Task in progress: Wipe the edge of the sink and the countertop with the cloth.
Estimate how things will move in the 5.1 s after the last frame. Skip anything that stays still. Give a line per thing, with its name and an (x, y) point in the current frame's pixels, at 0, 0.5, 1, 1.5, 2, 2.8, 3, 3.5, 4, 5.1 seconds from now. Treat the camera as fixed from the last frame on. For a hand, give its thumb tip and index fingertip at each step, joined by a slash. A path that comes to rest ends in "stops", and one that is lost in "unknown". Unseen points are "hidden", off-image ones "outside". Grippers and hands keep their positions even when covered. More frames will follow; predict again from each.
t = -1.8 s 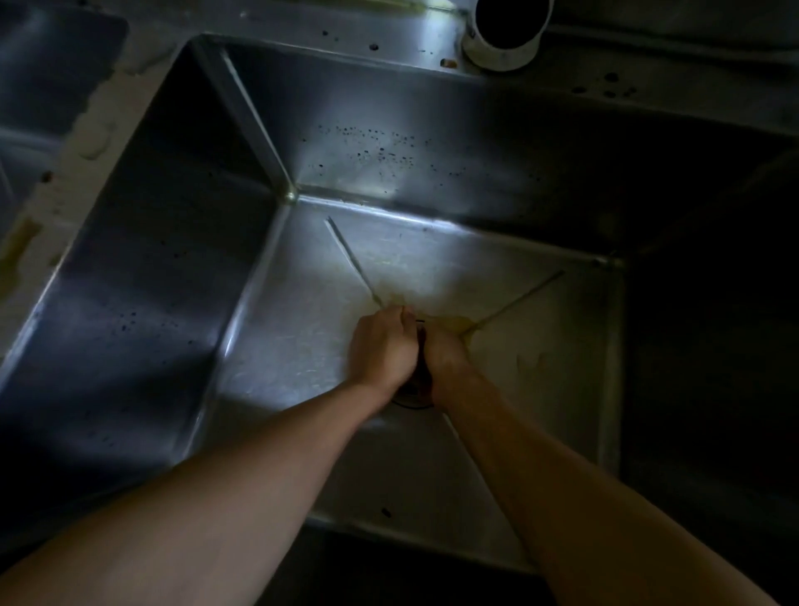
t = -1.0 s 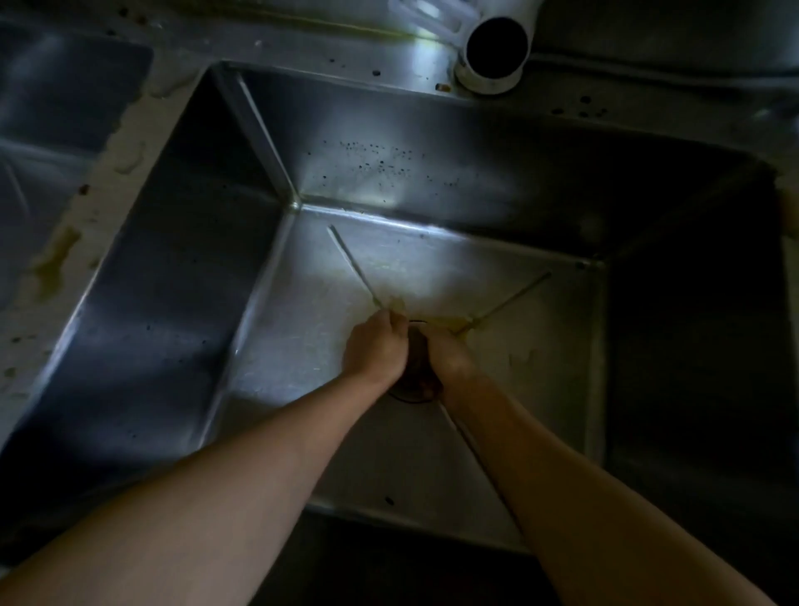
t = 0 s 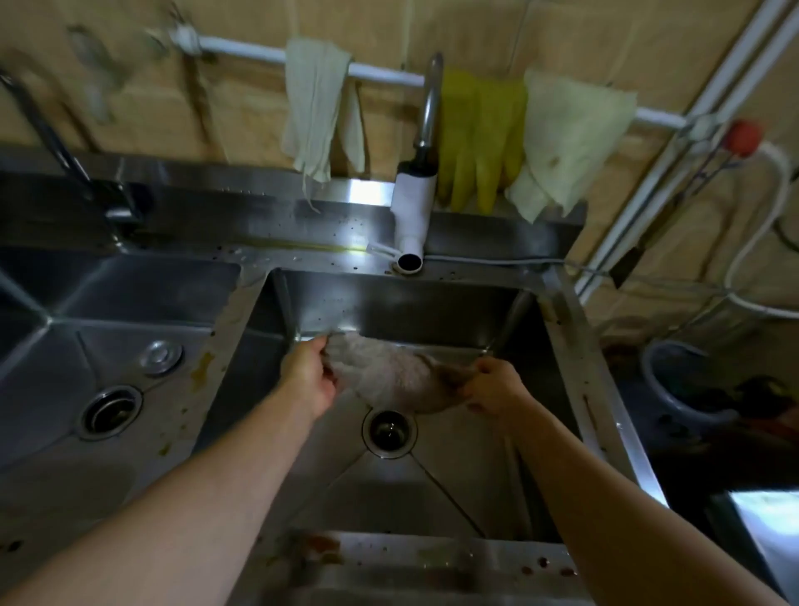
gray-brown cleaning cloth: (393, 375) (450, 349) (469, 344) (421, 324) (430, 311) (426, 310) (440, 311) (492, 291) (448, 266) (461, 268)
left hand: (330, 337)/(346, 335) (321, 320)/(330, 296) (394, 304)/(399, 318) (338, 277)/(318, 249) (324, 270)/(321, 269) (401, 288)/(403, 274) (428, 301)/(445, 282) (433, 295)/(439, 281) (425, 291)/(425, 274) (429, 291)/(426, 269)
right hand: (458, 384)/(458, 374) (524, 286)/(514, 304) (517, 301)/(493, 270) (520, 323)/(500, 291) (529, 272)/(525, 279) (456, 281)/(447, 272) (459, 277)/(444, 286) (491, 284)/(493, 273) (428, 279)/(422, 263) (441, 282)/(435, 258)

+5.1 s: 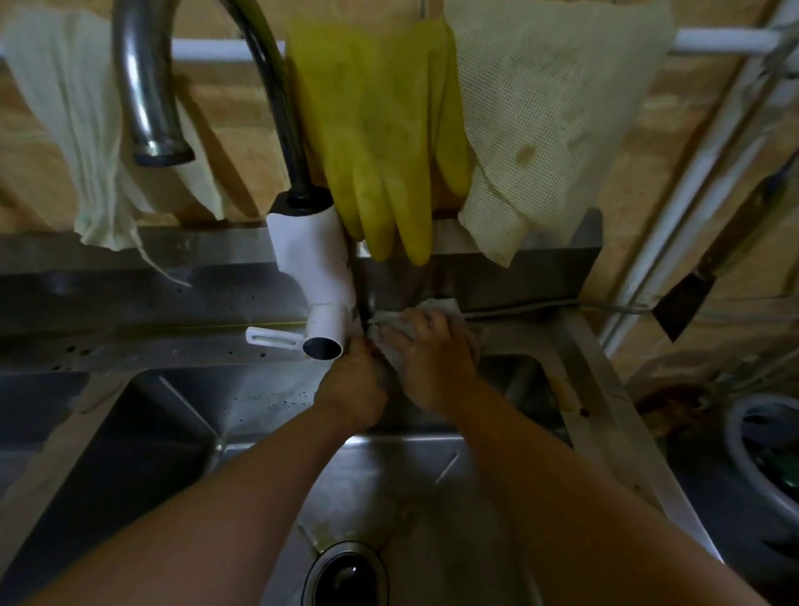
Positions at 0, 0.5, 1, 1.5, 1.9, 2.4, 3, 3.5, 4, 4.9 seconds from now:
gray-brown cleaning cloth: (422, 331) (543, 330) (572, 373) (567, 358) (570, 356) outside (651, 527) outside outside outside
left hand: (371, 379)/(367, 342) (402, 380)/(392, 324) (458, 387)/(461, 340) (487, 377)/(496, 340) (495, 386)/(495, 342) (564, 490)/(594, 442) (577, 496)/(598, 453) outside outside outside
right hand: (394, 357)/(383, 321) (507, 350)/(517, 308) (536, 386)/(567, 333) (534, 365)/(558, 316) (534, 373)/(554, 318) outside/(658, 547) (597, 552)/(628, 467) outside outside outside

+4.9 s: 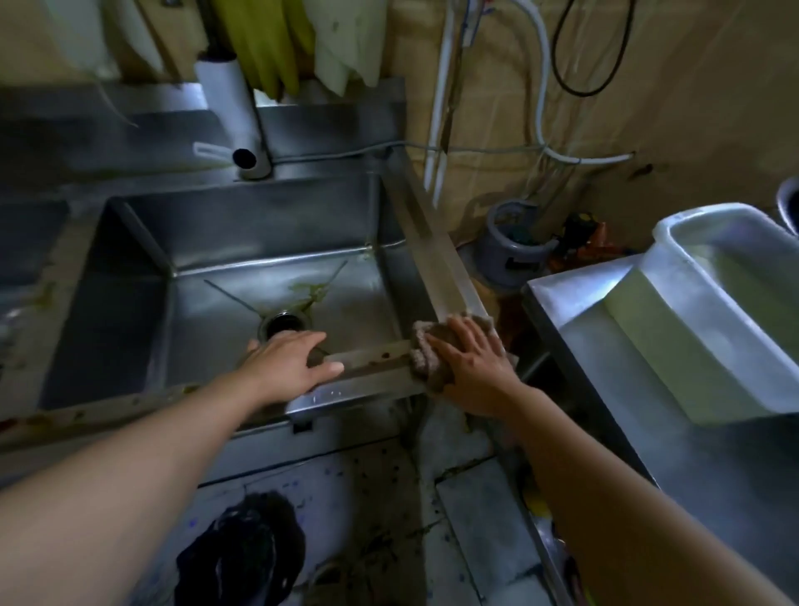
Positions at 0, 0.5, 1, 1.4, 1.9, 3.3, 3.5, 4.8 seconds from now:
gray-brown cleaning cloth: (447, 347) (431, 349) (352, 370) (464, 345) (320, 375) (233, 391) (139, 412) (16, 427)
left hand: (344, 361)/(326, 326) (285, 422)/(279, 368) (277, 421)/(270, 372) (285, 425)/(273, 370) (95, 461)/(89, 401) (44, 490)/(20, 384) outside outside
right hand: (432, 386)/(422, 326) (427, 383)/(399, 330) (350, 408)/(320, 353) (458, 382)/(436, 325) (314, 405)/(282, 354) (225, 436)/(190, 374) (133, 457)/(92, 395) outside

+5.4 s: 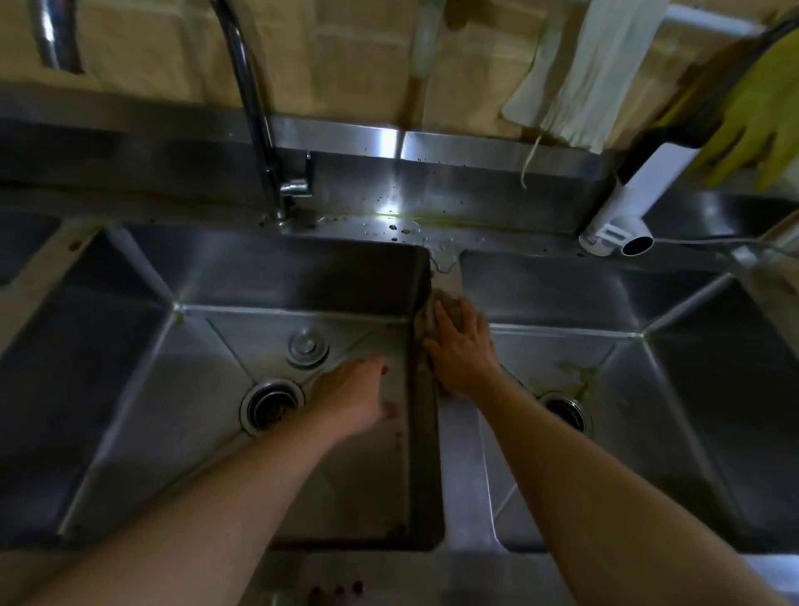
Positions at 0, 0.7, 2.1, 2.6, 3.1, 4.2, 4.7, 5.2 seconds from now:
gray-brown cleaning cloth: (447, 325) (452, 366) (448, 229) (513, 234) (552, 243) (503, 238) (561, 212) (480, 207)
left hand: (402, 406)/(389, 361) (438, 397)/(409, 377) (452, 288)/(424, 268) (452, 290)/(432, 235) (459, 276)/(458, 258) (452, 284)/(447, 253) (427, 254)/(418, 224) (395, 261)/(400, 242)
right hand: (423, 338)/(438, 296) (442, 381)/(443, 337) (432, 227)/(433, 218) (492, 247)/(489, 230) (535, 264)/(539, 232) (487, 248)/(481, 233) (560, 221)/(571, 212) (461, 211)/(487, 205)

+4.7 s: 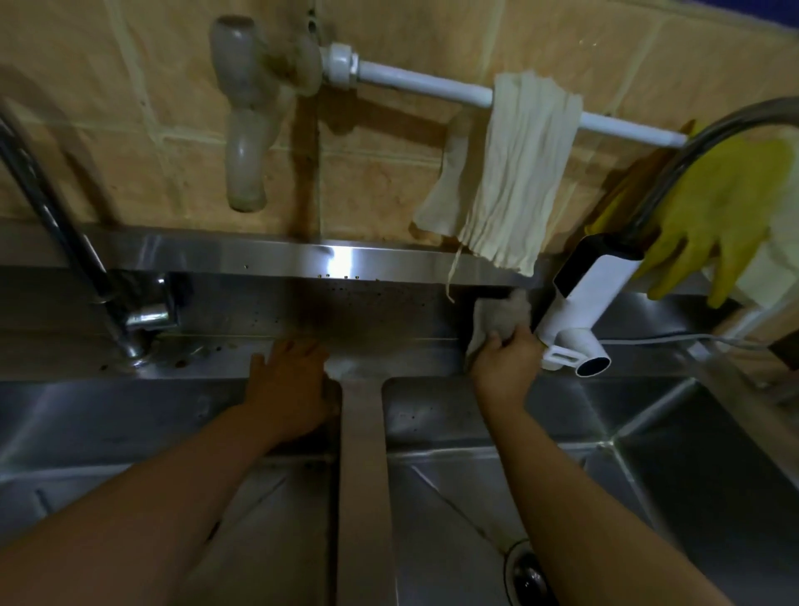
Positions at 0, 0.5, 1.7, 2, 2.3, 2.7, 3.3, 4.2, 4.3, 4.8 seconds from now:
gray-brown cleaning cloth: (499, 325) (405, 320) (478, 297) (331, 297) (404, 308) (344, 317) (496, 331) (298, 358) (257, 362) (306, 355)
left hand: (339, 390)/(329, 347) (297, 401)/(307, 371) (252, 393)/(261, 362) (215, 394)/(231, 369) (217, 398)/(235, 364) (213, 396)/(232, 367) (218, 386)/(235, 364) (102, 410)/(131, 366) (96, 406)/(124, 369) (111, 402)/(119, 380)
right hand: (499, 336)/(511, 323) (382, 328)/(415, 317) (443, 306)/(495, 281) (283, 295)/(341, 262) (384, 295)/(433, 289) (318, 312)/(368, 307) (490, 322)/(501, 322) (258, 376)/(275, 344) (213, 387)/(229, 337) (285, 389)/(285, 333)

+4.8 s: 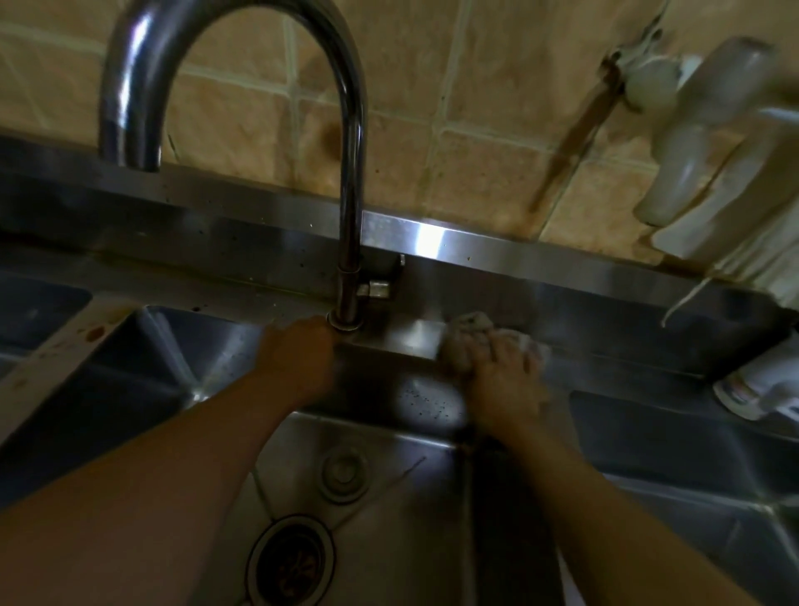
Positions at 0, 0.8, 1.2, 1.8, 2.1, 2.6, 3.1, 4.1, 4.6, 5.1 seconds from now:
gray-brown cleaning cloth: (492, 351) (484, 354) (564, 369) (560, 443) (548, 368) (535, 405) (577, 532) outside outside outside
left hand: (333, 361)/(334, 341) (353, 361)/(352, 340) (412, 395)/(426, 349) (417, 398)/(424, 352) (402, 387)/(410, 348) (415, 393)/(410, 357) (498, 483)/(490, 423) outside outside outside
right hand: (468, 380)/(472, 326) (461, 381)/(461, 325) (532, 367)/(543, 340) (520, 473)/(552, 413) (524, 381)/(541, 344) (514, 428)/(507, 396) (585, 552)/(551, 502) outside outside outside

